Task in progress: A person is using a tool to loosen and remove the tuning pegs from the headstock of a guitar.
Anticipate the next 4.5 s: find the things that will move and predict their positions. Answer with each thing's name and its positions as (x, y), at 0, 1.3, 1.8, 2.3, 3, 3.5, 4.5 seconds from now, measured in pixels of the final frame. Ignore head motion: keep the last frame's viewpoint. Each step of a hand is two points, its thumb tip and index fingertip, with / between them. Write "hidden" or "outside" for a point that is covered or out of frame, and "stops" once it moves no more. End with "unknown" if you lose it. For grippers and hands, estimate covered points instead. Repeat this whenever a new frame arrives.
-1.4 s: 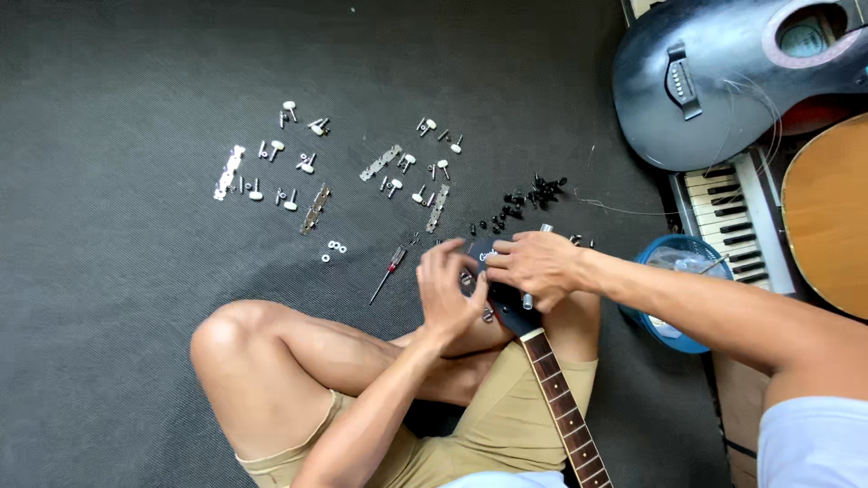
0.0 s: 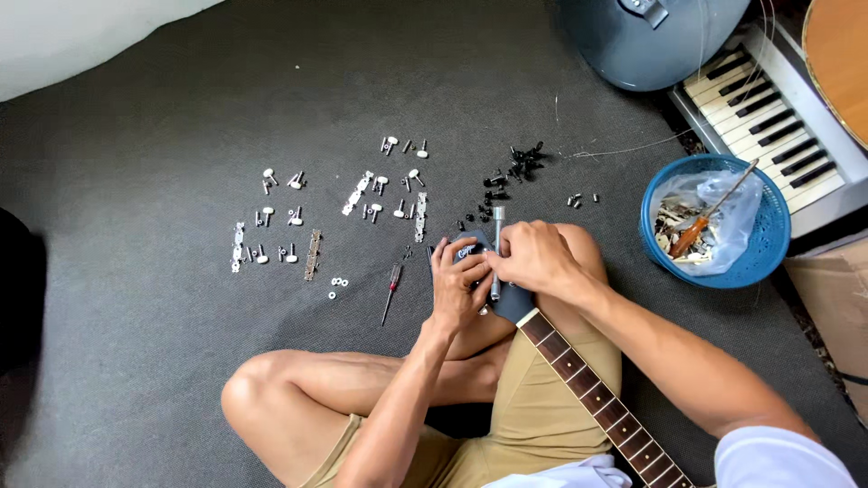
right hand: (485, 252)/(512, 261) (499, 259)/(527, 263) (486, 251)/(508, 267) (486, 256)/(502, 255) (493, 269)/(503, 253) (498, 259)/(501, 267) (500, 263)/(506, 265)

